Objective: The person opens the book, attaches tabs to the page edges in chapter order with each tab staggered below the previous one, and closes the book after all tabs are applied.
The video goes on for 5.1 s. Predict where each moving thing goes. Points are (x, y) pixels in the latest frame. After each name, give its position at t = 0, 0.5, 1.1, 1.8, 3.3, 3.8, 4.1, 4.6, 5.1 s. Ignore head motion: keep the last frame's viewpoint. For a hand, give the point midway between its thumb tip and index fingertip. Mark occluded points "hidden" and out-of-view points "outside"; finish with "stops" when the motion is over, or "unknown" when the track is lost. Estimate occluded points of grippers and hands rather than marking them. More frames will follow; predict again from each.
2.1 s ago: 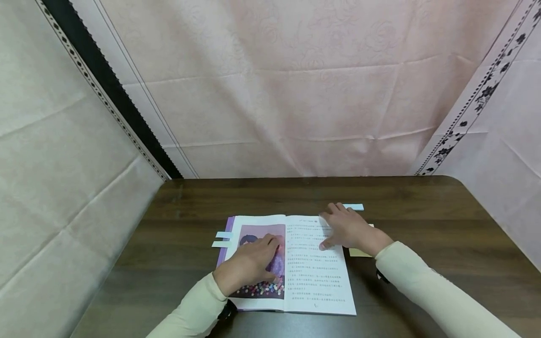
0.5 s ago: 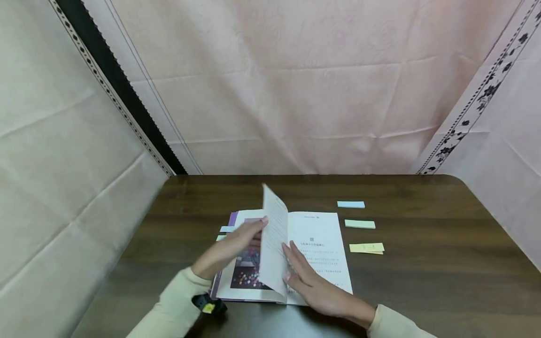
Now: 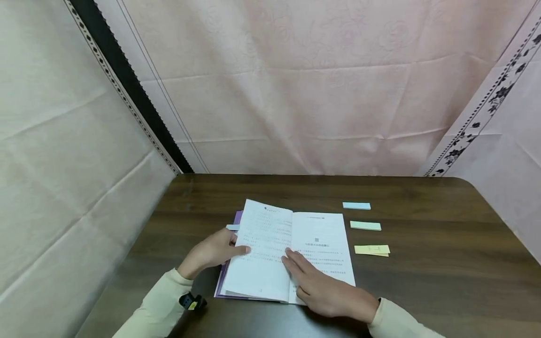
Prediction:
yellow sticky tab with writing: (372, 249) (372, 249) (372, 249) (372, 249) (366, 247) (325, 269) (311, 272) stops
plain yellow sticky tab: (372, 252) (372, 252) (372, 252) (372, 252) (366, 249) (325, 270) (311, 272) stops
right hand: (287, 270) (287, 272) (287, 272) (292, 266) (359, 251) (320, 273) (307, 275) stops

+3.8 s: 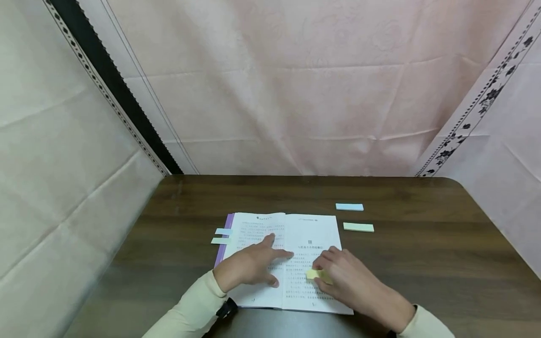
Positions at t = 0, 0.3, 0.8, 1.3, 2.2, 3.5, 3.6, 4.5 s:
yellow sticky tab with writing: (320, 274) (305, 277) (305, 279) (308, 276) (312, 278) (352, 261) stops
plain yellow sticky tab: (320, 276) (305, 278) (304, 281) (305, 279) (308, 280) stops
left hand: (284, 272) (282, 273) (288, 274) (288, 277) (296, 281) stops
right hand: (314, 277) (301, 280) (300, 281) (302, 280) (313, 278) (339, 263) (340, 264) (312, 284)

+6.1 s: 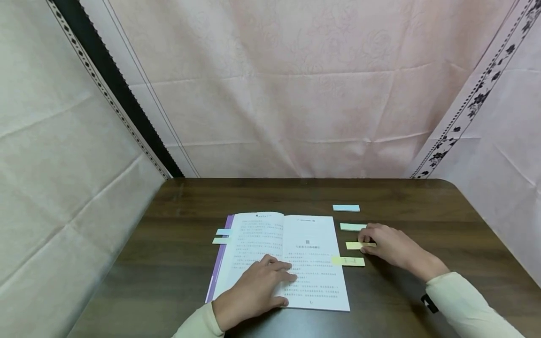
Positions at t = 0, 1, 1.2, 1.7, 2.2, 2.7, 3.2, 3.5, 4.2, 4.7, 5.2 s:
purple-covered book: (281, 260) (281, 260) (281, 260) (281, 260) (281, 260) (281, 260) (282, 255) (297, 257) (310, 256) (311, 260) (311, 261)
left hand: (291, 293) (291, 292) (290, 289) (246, 267) (215, 263) (210, 261) (225, 240) (272, 249) (309, 272) (307, 285) (309, 287)
right hand: (357, 249) (357, 248) (351, 245) (292, 284) (270, 292) (270, 292) (267, 270) (277, 253) (325, 277) (341, 292) (340, 294)

